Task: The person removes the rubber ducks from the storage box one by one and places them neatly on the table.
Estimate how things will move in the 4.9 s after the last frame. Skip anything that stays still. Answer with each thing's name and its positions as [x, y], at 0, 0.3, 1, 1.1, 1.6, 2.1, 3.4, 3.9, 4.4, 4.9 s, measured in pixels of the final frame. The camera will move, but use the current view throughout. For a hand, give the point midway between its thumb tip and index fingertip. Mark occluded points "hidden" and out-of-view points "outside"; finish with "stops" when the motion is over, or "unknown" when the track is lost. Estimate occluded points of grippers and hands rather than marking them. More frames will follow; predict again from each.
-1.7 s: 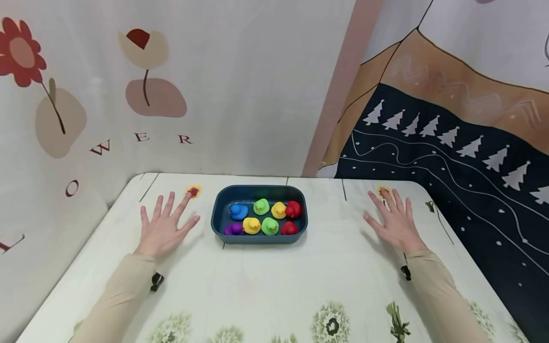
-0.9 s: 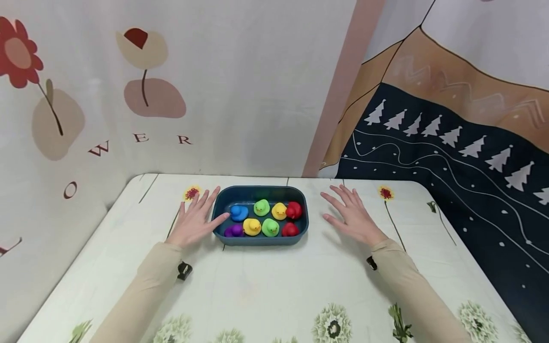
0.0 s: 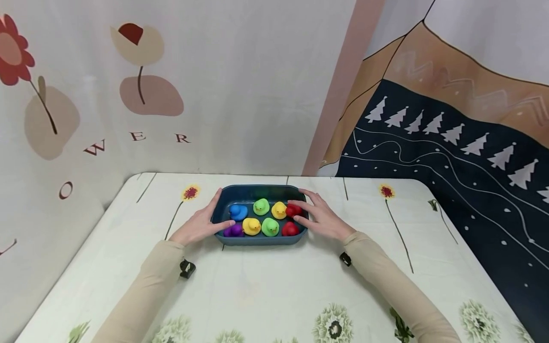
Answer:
red rubber duck: [293, 210] [293, 210] [293, 210] [293, 209] [292, 209] [292, 203] [313, 202] [323, 202] stops
right hand: [284, 211] [283, 213] [281, 212] [280, 211] [280, 210] [283, 201] [307, 199] [317, 198] [323, 200] [322, 199]

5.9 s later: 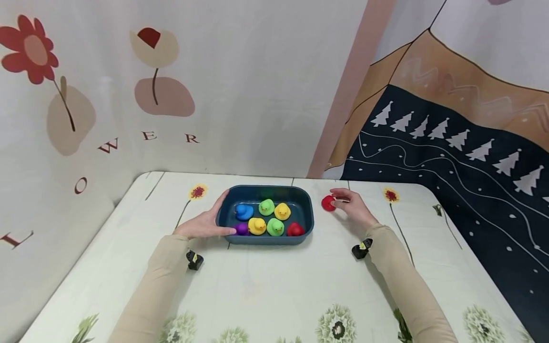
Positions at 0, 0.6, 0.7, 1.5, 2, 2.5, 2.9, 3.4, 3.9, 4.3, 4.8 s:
green rubber duck: [275, 227] [275, 227] [275, 227] [275, 227] [275, 227] [275, 227] [275, 227] [273, 228] [273, 227] [274, 225] [282, 217]
right hand: [324, 196] [318, 194] [316, 194] [295, 198] [281, 206] [268, 217] [262, 221] [261, 227] [261, 225] [264, 220] [274, 212]

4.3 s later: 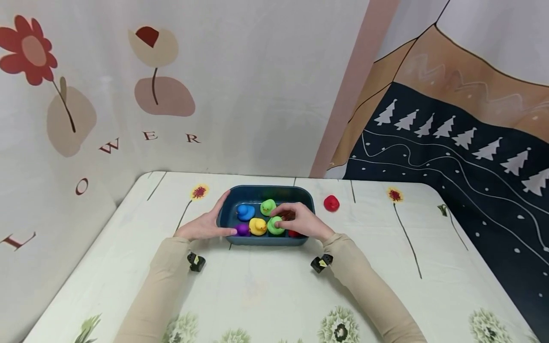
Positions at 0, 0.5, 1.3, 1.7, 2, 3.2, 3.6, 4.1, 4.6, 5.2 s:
green rubber duck: [275, 226] [284, 217] [307, 212] [317, 209] [323, 208] [346, 208] [352, 207] stops
right hand: [265, 221] [276, 212] [299, 206] [311, 203] [316, 202] [340, 204] [346, 202] stops

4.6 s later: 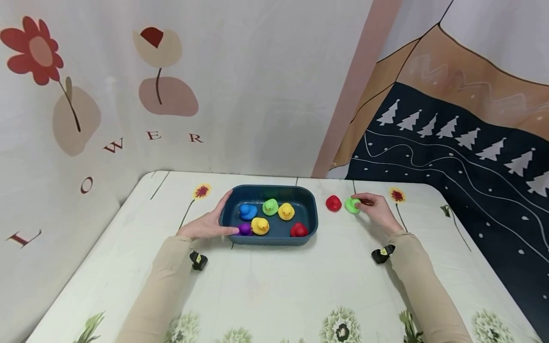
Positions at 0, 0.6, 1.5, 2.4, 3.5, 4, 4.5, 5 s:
right hand: [348, 201] [347, 201] [347, 195] [322, 201] [288, 203] [279, 203] [277, 202] [271, 208]

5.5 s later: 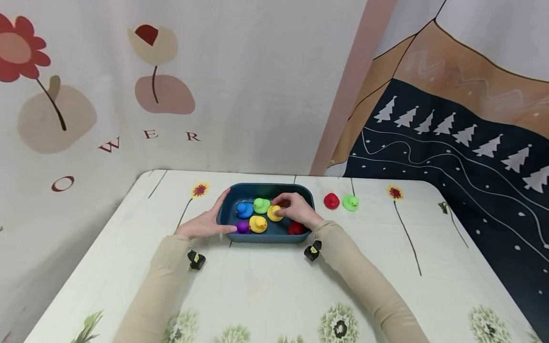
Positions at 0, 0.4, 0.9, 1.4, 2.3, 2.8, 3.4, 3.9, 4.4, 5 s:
yellow rubber duck: [275, 212] [274, 208] [282, 206] [293, 204] [312, 202] [323, 201] [340, 202] [353, 201] [365, 203] [370, 204]
right hand: [266, 209] [266, 205] [276, 202] [287, 201] [307, 197] [318, 197] [335, 197] [349, 196] [360, 198] [366, 199]

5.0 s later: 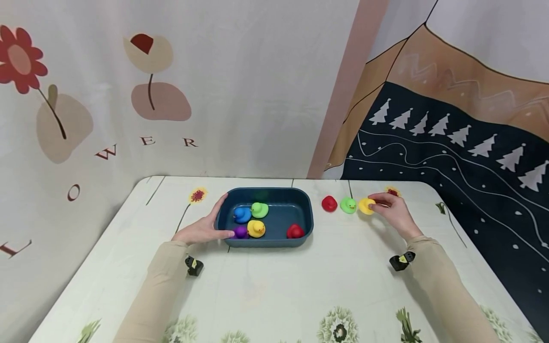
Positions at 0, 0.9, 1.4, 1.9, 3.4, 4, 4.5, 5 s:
right hand: [363, 201] [363, 203] [363, 203] [360, 200] [316, 215] [301, 217] [287, 220] [274, 225]

